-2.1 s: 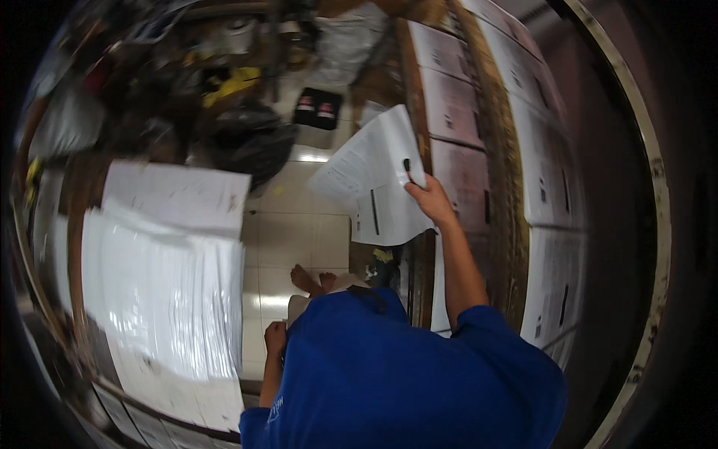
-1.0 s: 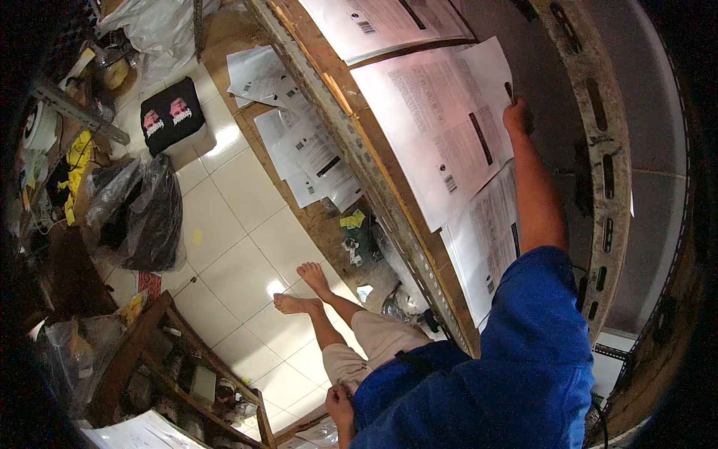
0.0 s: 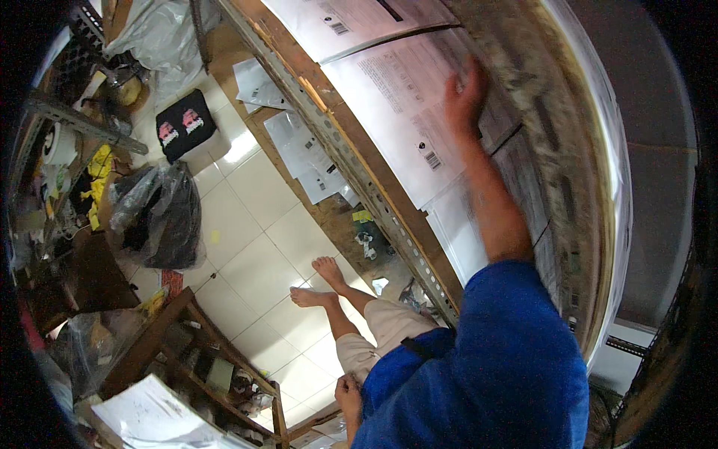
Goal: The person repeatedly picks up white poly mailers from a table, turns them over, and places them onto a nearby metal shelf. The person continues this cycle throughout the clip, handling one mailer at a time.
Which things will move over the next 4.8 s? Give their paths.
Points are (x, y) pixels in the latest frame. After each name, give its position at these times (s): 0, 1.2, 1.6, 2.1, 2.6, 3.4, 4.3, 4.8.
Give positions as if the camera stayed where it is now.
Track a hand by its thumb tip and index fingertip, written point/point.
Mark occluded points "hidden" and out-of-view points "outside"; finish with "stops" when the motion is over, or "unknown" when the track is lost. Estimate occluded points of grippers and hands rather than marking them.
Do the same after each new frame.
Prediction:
left hand: (349, 376)/(354, 378) outside outside outside outside outside outside (389, 445)/(381, 443)
right hand: (450, 77)/(466, 59) (358, 350)/(353, 339) (374, 326)/(373, 313) (377, 337)/(377, 327) (403, 293)/(402, 285) outside outside outside

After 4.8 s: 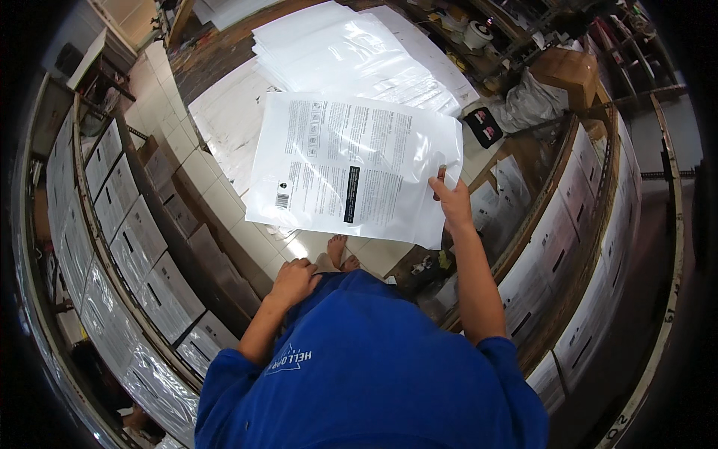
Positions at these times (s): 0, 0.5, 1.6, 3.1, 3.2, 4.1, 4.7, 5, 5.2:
white printed poly mailer: (353, 168) (372, 174) (456, 197) (488, 308) (490, 311) (507, 305) hidden hidden hidden
left hand: (320, 278)/(316, 271) (319, 267)/(313, 263) (320, 263)/(315, 263) (299, 283)/(292, 283) (299, 285)/(292, 285) (312, 292)/(307, 290) (342, 223)/(347, 214) (263, 160)/(262, 146) (259, 130)/(255, 111)
right hand: (432, 180)/(433, 175) (449, 189)/(450, 184) (521, 236)/(521, 231) (530, 340)/(534, 349) (531, 342)/(534, 351) (546, 321)/(556, 328) (368, 277)/(370, 270) (366, 255)/(370, 247) (356, 263)/(360, 256)

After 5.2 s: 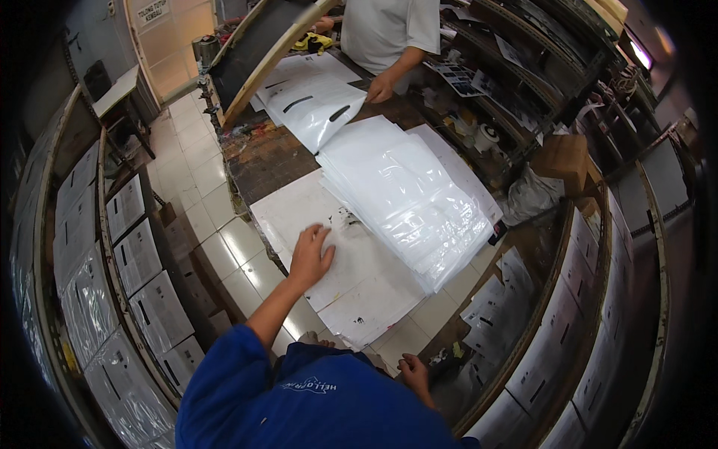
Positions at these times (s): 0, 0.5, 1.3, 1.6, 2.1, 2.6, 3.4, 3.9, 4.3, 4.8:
white printed poly mailer: (314, 109) (307, 162) (342, 278) (345, 285) (351, 289) (366, 296) (366, 297) (367, 298) (373, 299) (440, 338)
left hand: (331, 248)/(328, 229) (329, 220)/(327, 216) (375, 358)/(372, 357) (379, 366)/(376, 363) (377, 369)/(373, 364) (324, 351)/(322, 348) (315, 346)/(313, 344) (312, 341)/(310, 339) (306, 335)/(305, 334) (267, 273)/(269, 274)
right hand: (402, 363)/(404, 357) (402, 388)/(404, 384) (402, 328)/(403, 327) (403, 329)/(407, 331) (408, 332)/(411, 334) (422, 337)/(424, 339) (423, 339)/(425, 340) (424, 341)/(428, 340) (427, 343)/(430, 342) (463, 352)/(467, 349)

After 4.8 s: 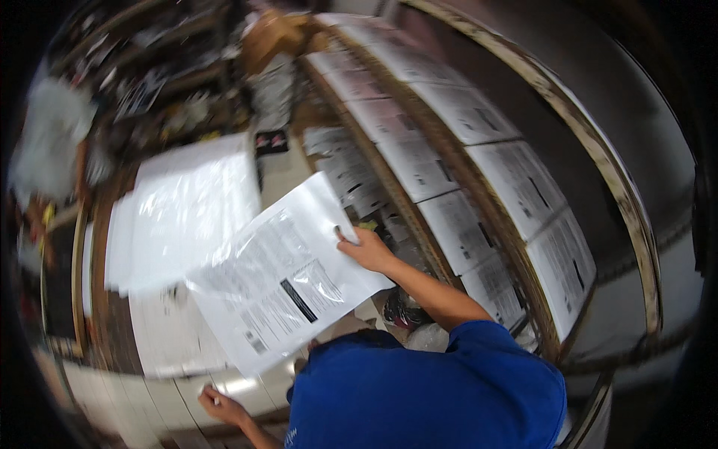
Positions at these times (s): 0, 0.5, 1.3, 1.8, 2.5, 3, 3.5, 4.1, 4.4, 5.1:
white printed poly mailer: (289, 275) (397, 197) (648, 214) hidden hidden hidden hidden hidden hidden hidden
white printed poly mailer: hidden hidden hidden (55, 284) (55, 284) (115, 291) (169, 316) (212, 333) (218, 332) (253, 311)
left hand: (207, 390)/(210, 388) (195, 342)/(199, 346) (197, 355)/(200, 359) (207, 346)/(211, 351) (175, 317)/(148, 315) (162, 292)/(149, 281) (245, 342)/(234, 332) (300, 354)/(293, 345) (304, 352)/(296, 344) (303, 358)/(290, 346)
right hand: (340, 244)/(341, 238) (447, 147)/(440, 138) (666, 228)/(669, 234) unknown

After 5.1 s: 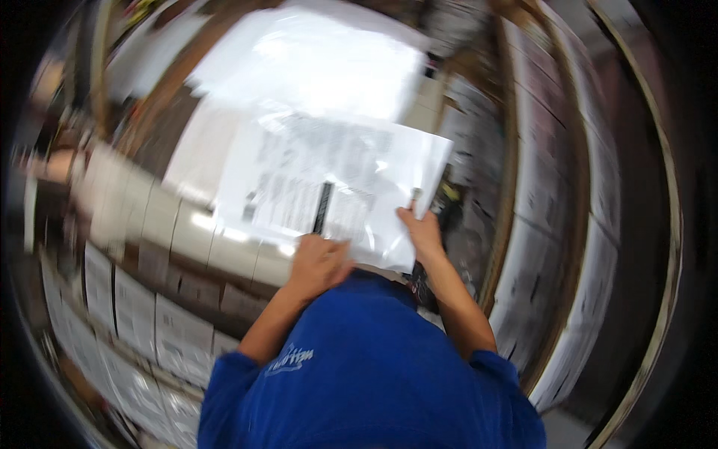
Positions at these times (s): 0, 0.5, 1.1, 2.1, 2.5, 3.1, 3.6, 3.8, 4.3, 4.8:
white printed poly mailer: (331, 185) (406, 219) (493, 279) (516, 292) (517, 279) hidden hidden hidden hidden hidden
left hand: (348, 261)/(349, 244) (259, 182)/(255, 169) (247, 187)/(239, 180) (238, 187)/(227, 180) (250, 179)/(236, 173) (281, 186)/(283, 182) (232, 185)/(227, 174) (221, 188)/(211, 176) (217, 193)/(210, 179) (216, 193)/(210, 178)
right hand: (400, 210)/(401, 213) (462, 251)/(464, 250) (535, 296)/(537, 296) (561, 290)/(568, 293) (565, 276)/(574, 280) (394, 259)/(392, 251) (378, 236)/(380, 227) (378, 258)/(381, 251) unknown

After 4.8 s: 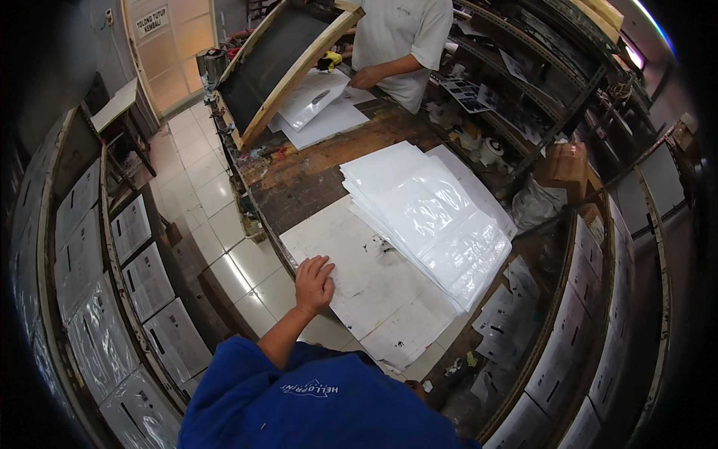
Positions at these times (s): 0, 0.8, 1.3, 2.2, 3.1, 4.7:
white printed poly mailer: (312, 99) (330, 188) (361, 253) (389, 289) (408, 305) (470, 378)
left hand: (329, 280)/(331, 267) (367, 252)/(364, 237) (389, 327)/(386, 324) (401, 369)/(398, 365) (357, 340)/(362, 332) (319, 261)/(322, 254)
right hand: (403, 383)/(405, 382) (401, 404)/(401, 403) (417, 384)/(415, 381) (426, 351)/(424, 346) (436, 356)/(437, 354) (457, 423)/(457, 422)

